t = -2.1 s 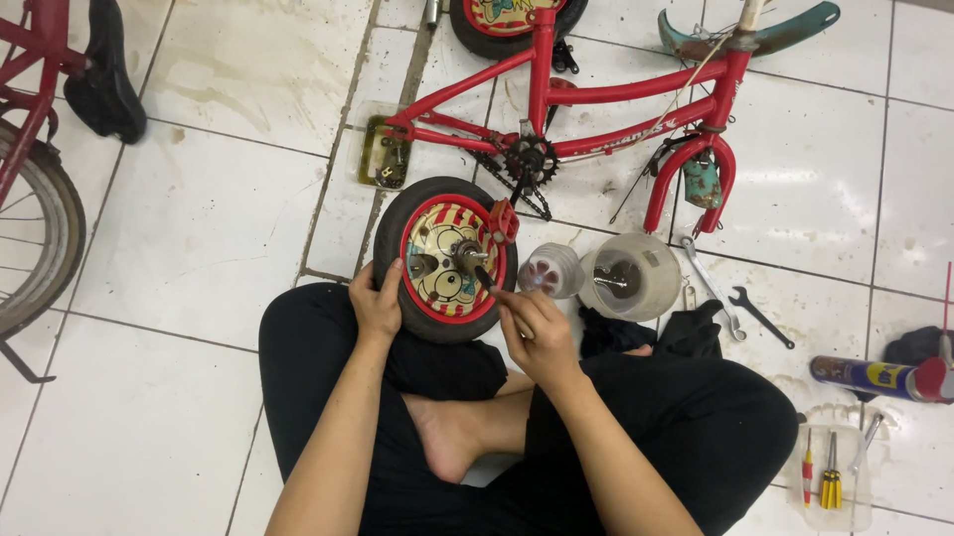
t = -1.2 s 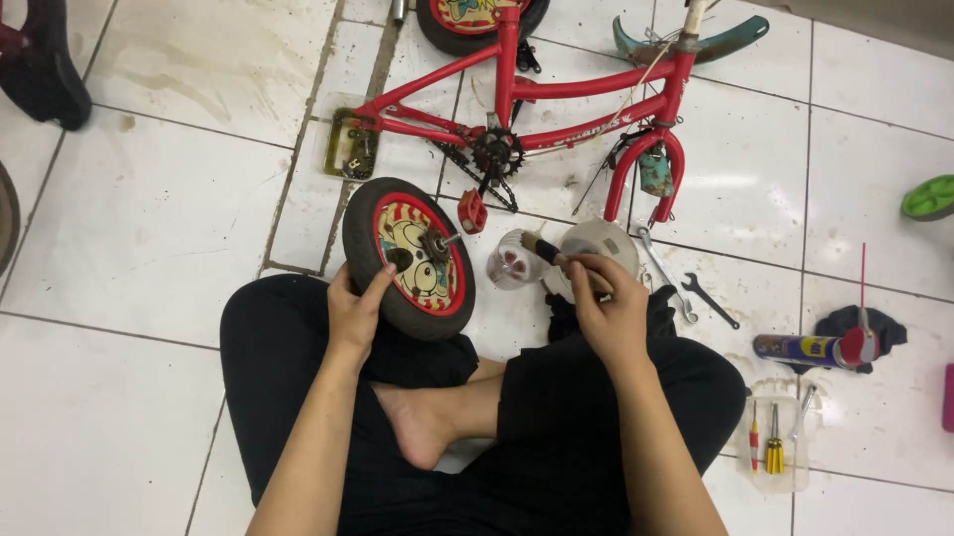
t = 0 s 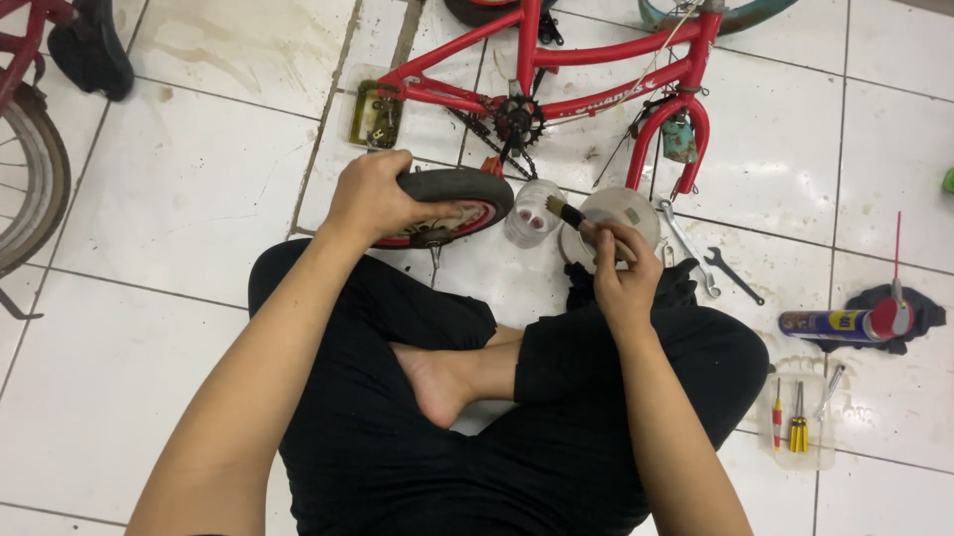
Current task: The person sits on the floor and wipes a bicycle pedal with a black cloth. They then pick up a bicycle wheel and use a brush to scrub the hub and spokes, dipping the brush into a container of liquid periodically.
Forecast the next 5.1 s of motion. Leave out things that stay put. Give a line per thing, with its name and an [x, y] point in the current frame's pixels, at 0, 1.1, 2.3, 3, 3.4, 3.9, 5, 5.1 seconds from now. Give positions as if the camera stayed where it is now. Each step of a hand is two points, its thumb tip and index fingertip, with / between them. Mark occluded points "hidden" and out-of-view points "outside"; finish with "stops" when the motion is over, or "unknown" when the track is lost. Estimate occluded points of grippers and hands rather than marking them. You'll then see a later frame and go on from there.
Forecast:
small bicycle wheel with red rim and cartoon disc: [440, 207] [395, 176] [414, 174] [418, 178] stops
small paintbrush with wooden handle: [586, 226] [574, 221] [483, 182] [469, 218] [464, 210] [452, 237] [469, 216] [462, 227]
left hand: [458, 216]/[402, 190] [390, 157]/[352, 159] [422, 146]/[392, 127] [417, 148]/[393, 127] [417, 148]/[392, 126] [419, 146]/[392, 124] [429, 150]/[399, 130] [428, 151]/[399, 129]
right hand: [606, 227]/[595, 223] [583, 219]/[577, 219] [485, 186]/[484, 179] [476, 226]/[472, 216] [466, 227]/[462, 212] [457, 240]/[454, 231] [473, 221]/[470, 211] [463, 230]/[461, 222]

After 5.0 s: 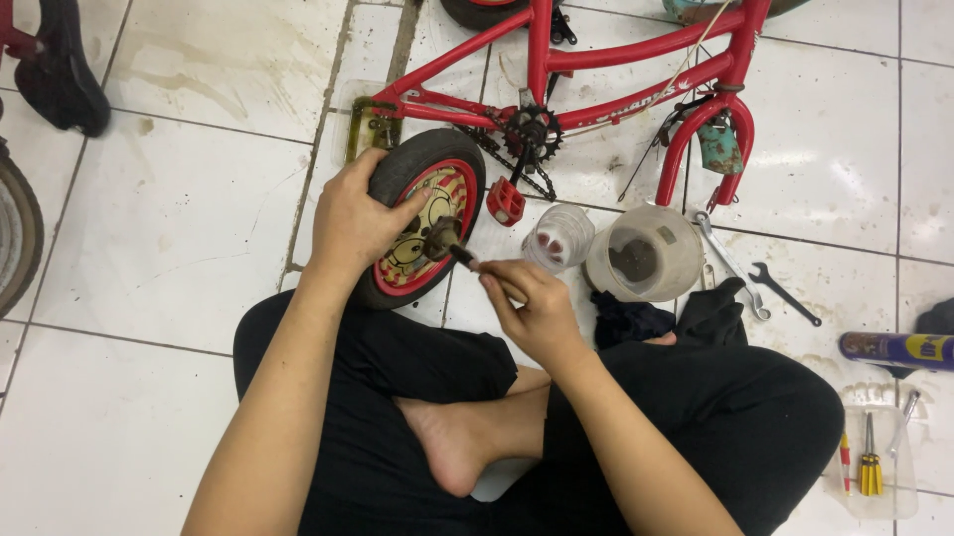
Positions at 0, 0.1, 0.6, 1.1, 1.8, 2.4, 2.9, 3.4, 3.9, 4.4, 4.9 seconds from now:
small paintbrush with wooden handle: [479, 268] [471, 281] [484, 264] [471, 277] [462, 291] [491, 265] [490, 262] [489, 259] [476, 284] [460, 283] [493, 269]
left hand: [428, 191]/[394, 169] [427, 191]/[393, 168] [417, 189]/[385, 170] [398, 189]/[369, 169] [407, 189]/[371, 170] [429, 202]/[395, 172] [432, 202]/[396, 172] [430, 204]/[395, 171] [423, 196]/[385, 167] stops
right hand: [483, 273]/[480, 262] [474, 285]/[470, 276] [489, 268]/[484, 261] [477, 289]/[472, 273] [473, 303]/[466, 288] [492, 268]/[488, 259] [492, 272]/[490, 261] [492, 267]/[488, 256] [483, 284]/[474, 278] [465, 293]/[459, 282] [493, 272]/[491, 268]

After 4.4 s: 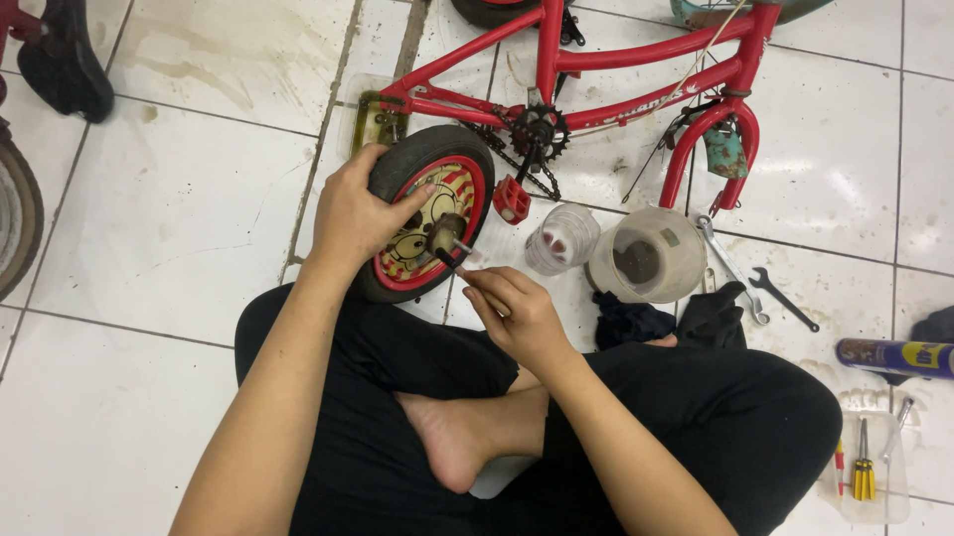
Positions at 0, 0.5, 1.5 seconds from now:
small paintbrush with wooden handle: [465, 275] [498, 263] [491, 258]
right hand: [470, 286]/[465, 275] [497, 266]/[496, 262] [495, 260]/[492, 253]

